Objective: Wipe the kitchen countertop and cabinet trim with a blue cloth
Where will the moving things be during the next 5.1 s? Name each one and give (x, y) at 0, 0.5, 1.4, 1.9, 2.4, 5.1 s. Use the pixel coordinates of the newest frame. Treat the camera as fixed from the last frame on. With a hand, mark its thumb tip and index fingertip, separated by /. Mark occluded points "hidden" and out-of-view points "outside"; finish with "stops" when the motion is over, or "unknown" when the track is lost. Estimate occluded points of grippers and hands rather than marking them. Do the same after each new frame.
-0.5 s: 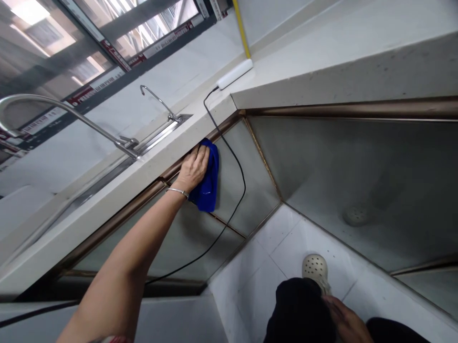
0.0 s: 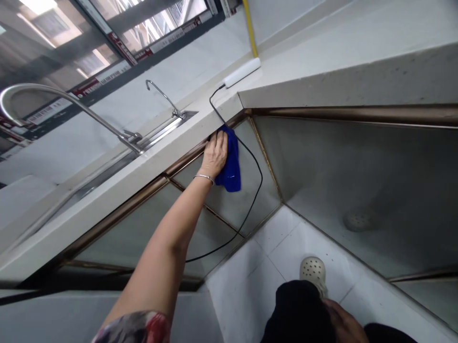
blue cloth: (230, 160) (201, 185) (196, 189) (197, 187) (219, 169) (220, 169)
left hand: (224, 147)/(227, 133) (191, 175)/(194, 159) (183, 184)/(189, 166) (187, 180)/(194, 163) (209, 162)/(215, 143) (209, 163)/(214, 144)

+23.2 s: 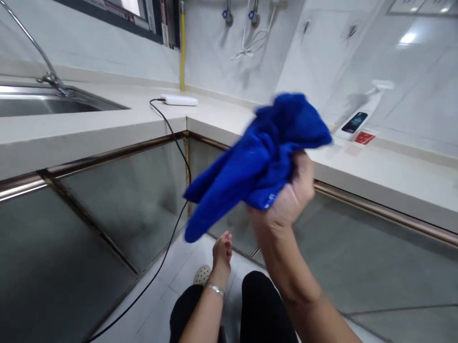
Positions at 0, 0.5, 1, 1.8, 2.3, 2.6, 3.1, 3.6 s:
blue cloth: (259, 160) (305, 192) (266, 174) (214, 151) (245, 166) (254, 169) (214, 153) (279, 180)
left hand: (230, 239)/(228, 233) (256, 242)/(256, 236) (260, 244)/(261, 236) (240, 231)/(238, 227) (225, 231)/(223, 226) (239, 231)/(236, 225) (225, 225)/(224, 220) (214, 232)/(210, 224)
right hand: (293, 145)/(286, 114) (290, 191)/(286, 181) (254, 176)/(251, 166) (198, 154)/(194, 147) (237, 169)/(228, 161) (243, 172)/(236, 162) (203, 156)/(194, 147) (269, 181)/(262, 173)

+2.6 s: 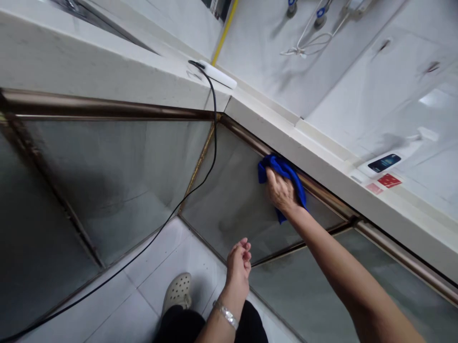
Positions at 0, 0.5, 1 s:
blue cloth: (285, 182) (241, 149) (308, 202)
left hand: (247, 251)/(245, 241) (232, 238)/(231, 231) (218, 244)/(215, 234)
right hand: (270, 181)/(264, 168) (226, 149)/(220, 135) (297, 201)/(290, 188)

